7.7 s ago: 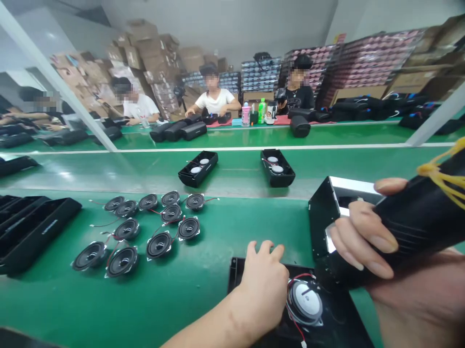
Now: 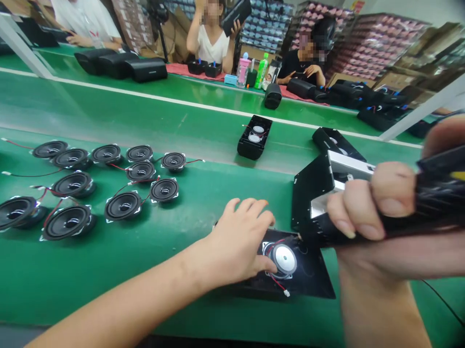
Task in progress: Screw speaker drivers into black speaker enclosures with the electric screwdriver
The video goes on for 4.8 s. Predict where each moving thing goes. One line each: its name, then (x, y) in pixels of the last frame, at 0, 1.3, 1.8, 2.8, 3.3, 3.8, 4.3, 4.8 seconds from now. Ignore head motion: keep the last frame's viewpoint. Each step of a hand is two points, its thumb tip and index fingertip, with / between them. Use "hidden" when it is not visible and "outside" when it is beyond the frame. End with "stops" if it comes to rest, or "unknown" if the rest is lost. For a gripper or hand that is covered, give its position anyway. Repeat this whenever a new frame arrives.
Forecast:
black electric screwdriver with yellow bands: (407, 205) (334, 194) (349, 186) (377, 192) (354, 209) (330, 226) (322, 226) (338, 213)
left hand: (270, 271)/(268, 229) (283, 274)/(259, 240) (281, 273)/(261, 239) (265, 250)/(268, 229) (268, 250)/(270, 247) (269, 241)/(273, 251) (267, 257)/(266, 231) (288, 273)/(259, 239)
right hand: outside/(403, 139) (372, 179)/(315, 159) (380, 210)/(306, 183) outside/(360, 160) unknown

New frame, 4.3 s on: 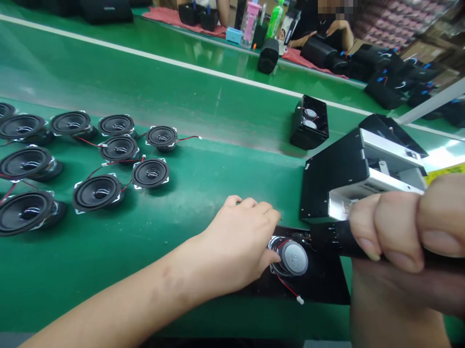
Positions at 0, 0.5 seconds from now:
black electric screwdriver with yellow bands: (385, 242) (420, 224)
left hand: (276, 256)/(275, 225) (298, 273)/(265, 233)
right hand: outside/(457, 253) outside/(406, 239)

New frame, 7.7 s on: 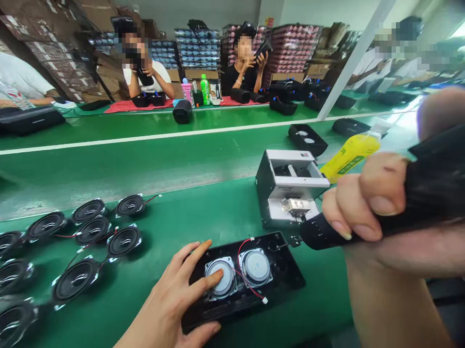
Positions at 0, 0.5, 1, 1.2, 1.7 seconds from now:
black electric screwdriver with yellow bands: (341, 169) (252, 184) (239, 192) (239, 190) (237, 184)

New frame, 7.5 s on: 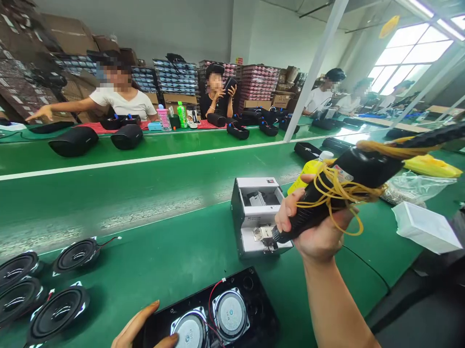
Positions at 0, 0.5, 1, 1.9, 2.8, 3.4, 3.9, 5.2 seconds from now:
black electric screwdriver with yellow bands: (334, 190) (341, 220) (180, 254) (158, 255) (159, 267) (285, 216) (358, 215) (350, 193)
right hand: (369, 208)/(301, 181) (436, 233)/(324, 171) (212, 282)/(157, 223) (167, 283)/(151, 280) (167, 294)/(138, 269) (311, 255)/(236, 192) (409, 236)/(322, 197) (383, 209)/(311, 182)

